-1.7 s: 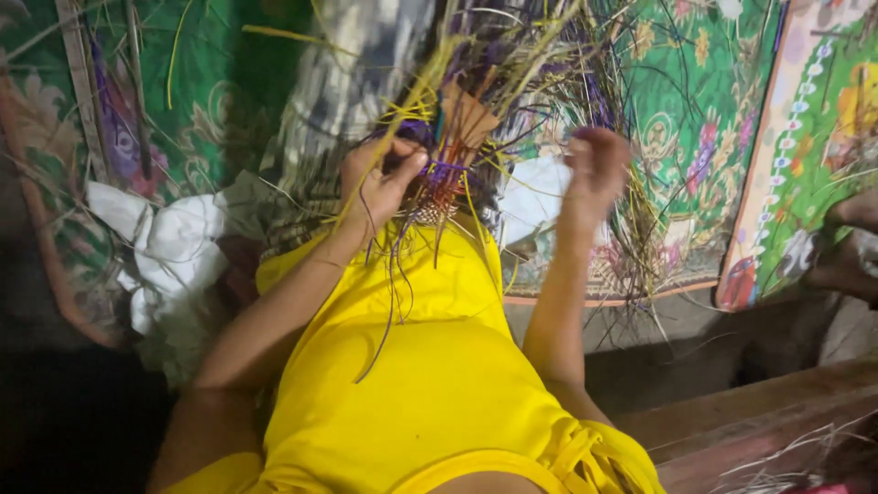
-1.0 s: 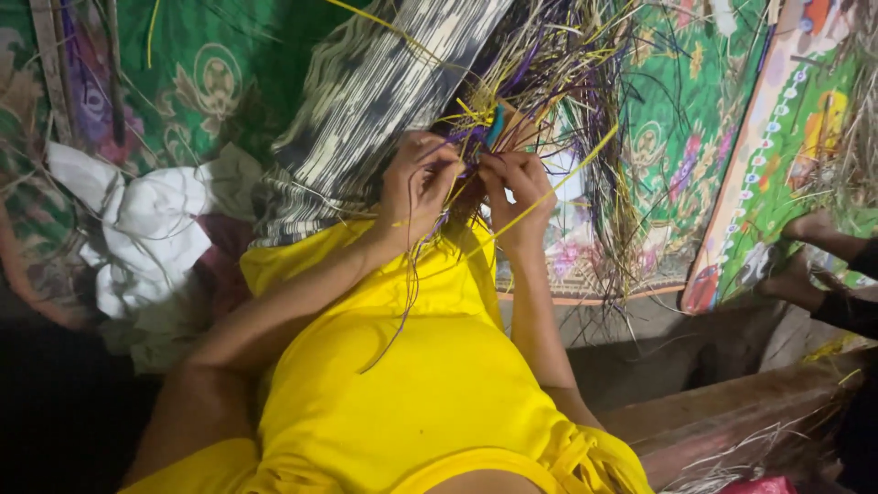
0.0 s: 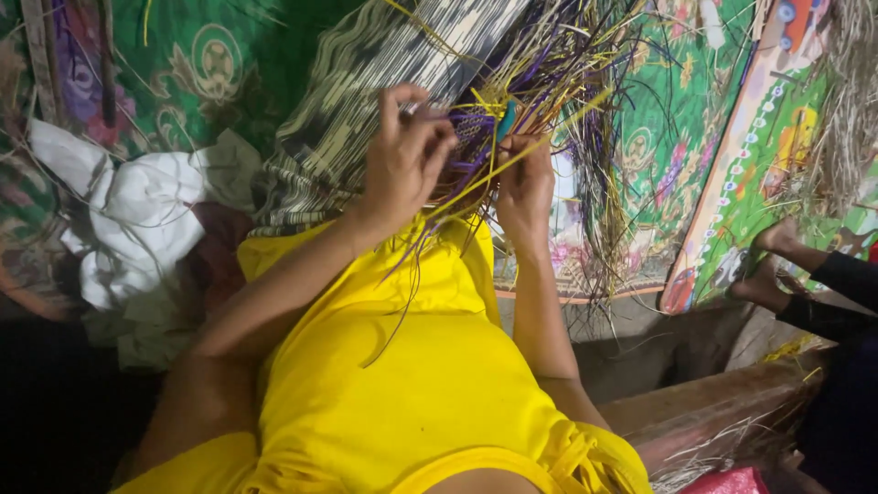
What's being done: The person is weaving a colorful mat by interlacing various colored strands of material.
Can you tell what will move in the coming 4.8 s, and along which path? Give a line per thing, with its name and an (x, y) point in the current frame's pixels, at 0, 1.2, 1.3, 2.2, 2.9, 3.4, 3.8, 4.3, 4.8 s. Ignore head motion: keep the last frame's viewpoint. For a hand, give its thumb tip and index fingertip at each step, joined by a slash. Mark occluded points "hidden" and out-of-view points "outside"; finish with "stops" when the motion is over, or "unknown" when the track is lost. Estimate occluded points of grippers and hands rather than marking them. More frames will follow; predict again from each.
colorful woven piece with loose strands: (487, 134) (490, 137) (490, 139) (485, 145) (474, 152) (466, 141) (490, 141) stops
left hand: (450, 126)/(445, 116) (488, 167)/(475, 179) (490, 174)/(484, 177) (475, 155)/(470, 148) (447, 149)/(449, 146) (437, 136)/(442, 123) (468, 232)/(496, 223) (472, 249)/(493, 238) (505, 247)/(520, 238)
right hand: (506, 155)/(501, 154) (503, 155)/(499, 151) (501, 157)/(497, 155) (490, 169)/(511, 158) (486, 160)/(489, 155) (487, 155)/(481, 153) (514, 165)/(516, 156) stops

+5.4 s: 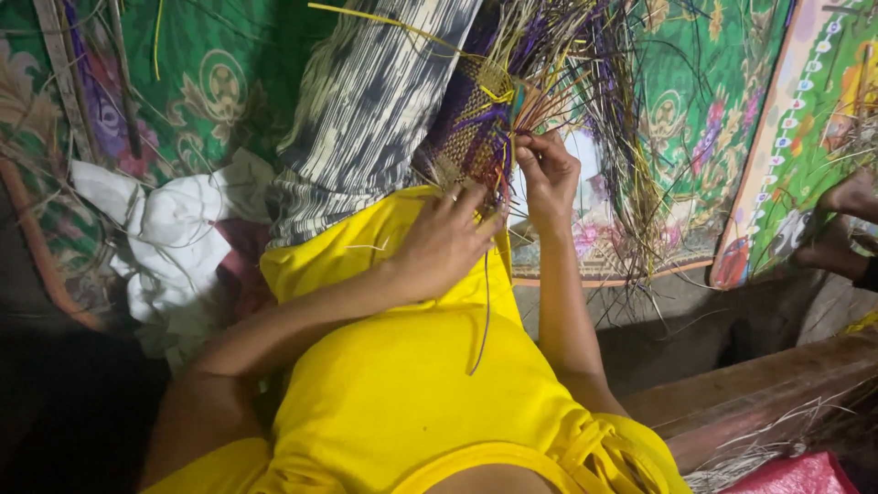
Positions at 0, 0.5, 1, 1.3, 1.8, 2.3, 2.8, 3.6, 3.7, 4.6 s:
colorful woven piece with loose strands: (487, 129) (482, 125) (489, 121) (494, 121) (492, 129) (494, 126) (472, 110) (469, 106) (481, 111) (472, 108)
left hand: (491, 240)/(504, 213) (418, 120)/(423, 129) (486, 212)/(486, 213) (480, 153)/(475, 158) (487, 147)/(464, 146) (488, 144)/(474, 137) (459, 107)/(454, 94) (461, 117)/(448, 99) (472, 124)/(463, 107) (463, 98)/(456, 91)
right hand: (514, 148)/(514, 141) (512, 149)/(515, 138) (515, 146)/(515, 138) (517, 146)/(515, 138) (509, 145)/(510, 139) (516, 142)/(517, 134) (497, 126)/(492, 118) (488, 113)/(495, 96) (499, 116)/(505, 102) (493, 102)/(499, 99)

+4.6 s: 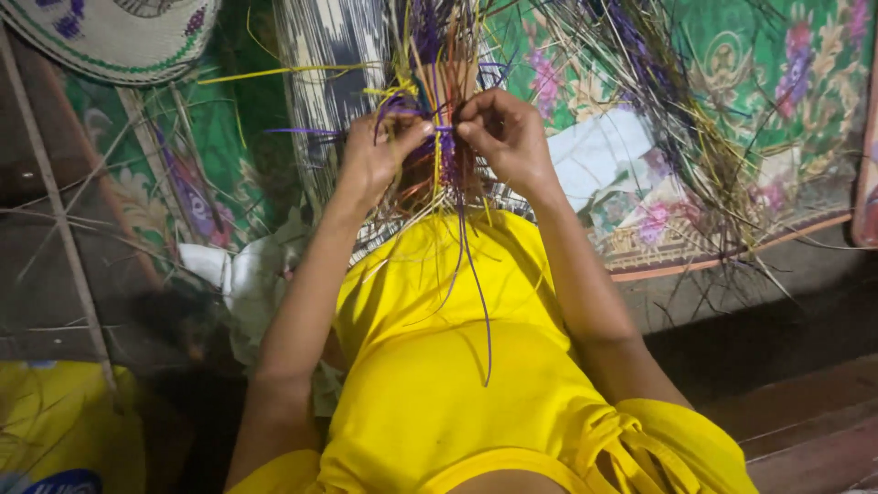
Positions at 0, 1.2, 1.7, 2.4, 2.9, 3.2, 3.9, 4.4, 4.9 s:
colorful woven piece with loose strands: (442, 134) (419, 121) (427, 125) (421, 125) (421, 123) (424, 124) (435, 120) (430, 131) (426, 131)
left hand: (432, 127)/(427, 122) (418, 125)/(409, 124) (411, 123)/(410, 116) (408, 123)/(411, 116) (404, 118)/(409, 119) (400, 118)/(404, 118) (417, 116)/(414, 122) (414, 134)/(407, 130) (410, 133)/(399, 146)
right hand: (459, 124)/(463, 120) (424, 150)/(422, 148) (437, 115)/(431, 114) (384, 135)/(394, 112) (400, 90)/(399, 83) (403, 81)/(396, 74) (823, 119)/(729, 82) (404, 84)/(407, 71) (393, 82)/(393, 81)

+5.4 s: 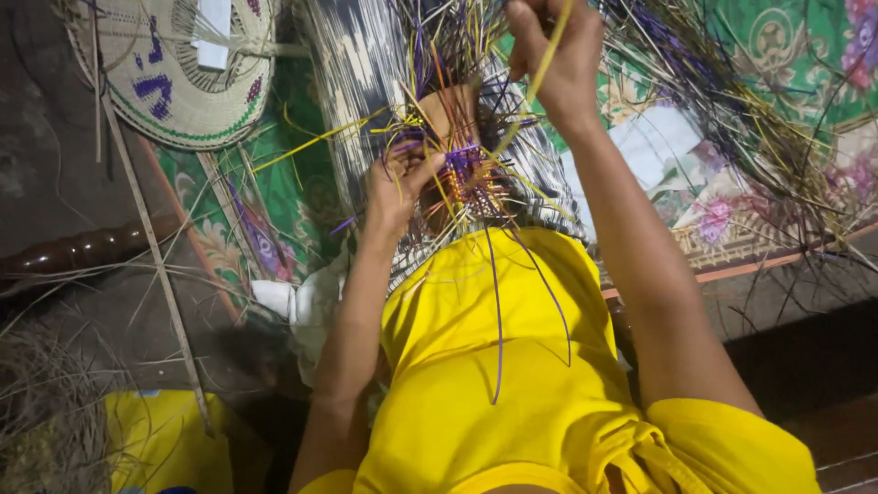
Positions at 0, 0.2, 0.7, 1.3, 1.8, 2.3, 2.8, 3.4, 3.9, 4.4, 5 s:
left hand: (442, 158)/(436, 151) (440, 153)/(431, 151) (433, 156)/(433, 147) (445, 156)/(433, 152) (438, 158)/(438, 144) (439, 150)/(442, 157) (441, 145)/(438, 145) (448, 137)/(438, 142) (440, 147)/(436, 152) (441, 146)/(433, 148) (451, 150)/(439, 152)
right hand: (511, 5)/(512, 13) (450, 97)/(469, 125) (442, 78)/(445, 93) (461, 31)/(460, 21) (437, 125)/(407, 85) (446, 87)/(456, 103) (457, 121)/(440, 108) (501, 271)/(482, 260) (465, 50)/outside (449, 171)/(454, 147) (487, 129)/(489, 123)

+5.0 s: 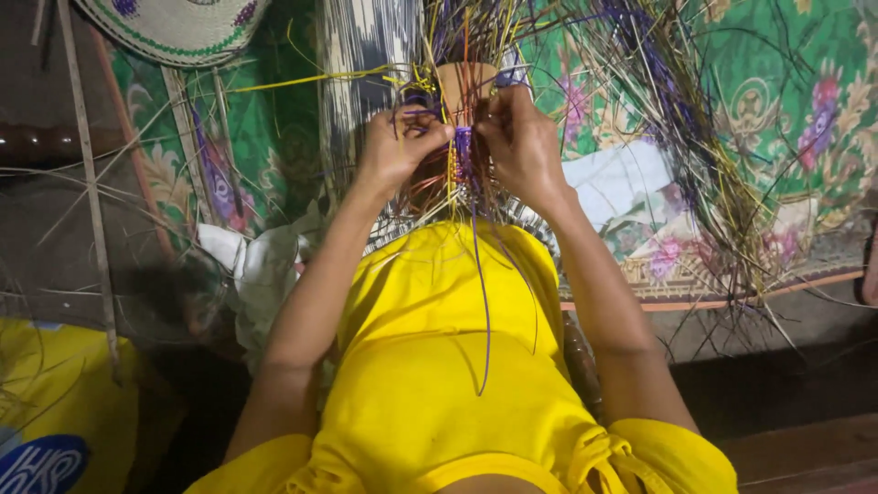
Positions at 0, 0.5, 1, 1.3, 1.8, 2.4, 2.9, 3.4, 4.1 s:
right hand: (492, 122)/(496, 116) (452, 167)/(464, 154) (480, 157)/(485, 164) (452, 118)/(452, 128) (490, 8)/(473, 26) (525, 61)/(511, 97) (467, 234)/(448, 237) (471, 157)/(475, 150) unknown

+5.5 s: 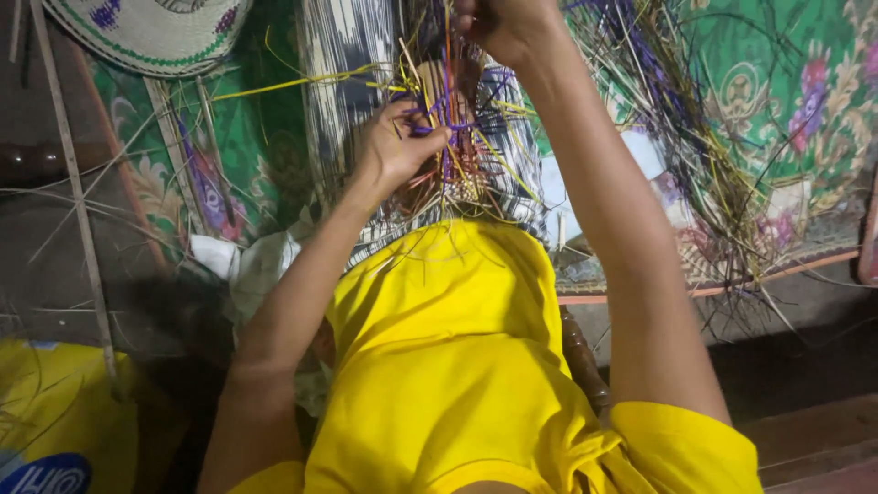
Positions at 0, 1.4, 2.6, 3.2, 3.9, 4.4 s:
colorful woven piece with loose strands: (450, 132) (409, 159) (414, 154) (432, 132) (431, 137) (424, 152)
left hand: (446, 135)/(423, 114) (417, 160)/(390, 172) (426, 149)/(411, 133) (435, 129)/(408, 117) (439, 133)/(394, 79) (455, 171)/(414, 90)

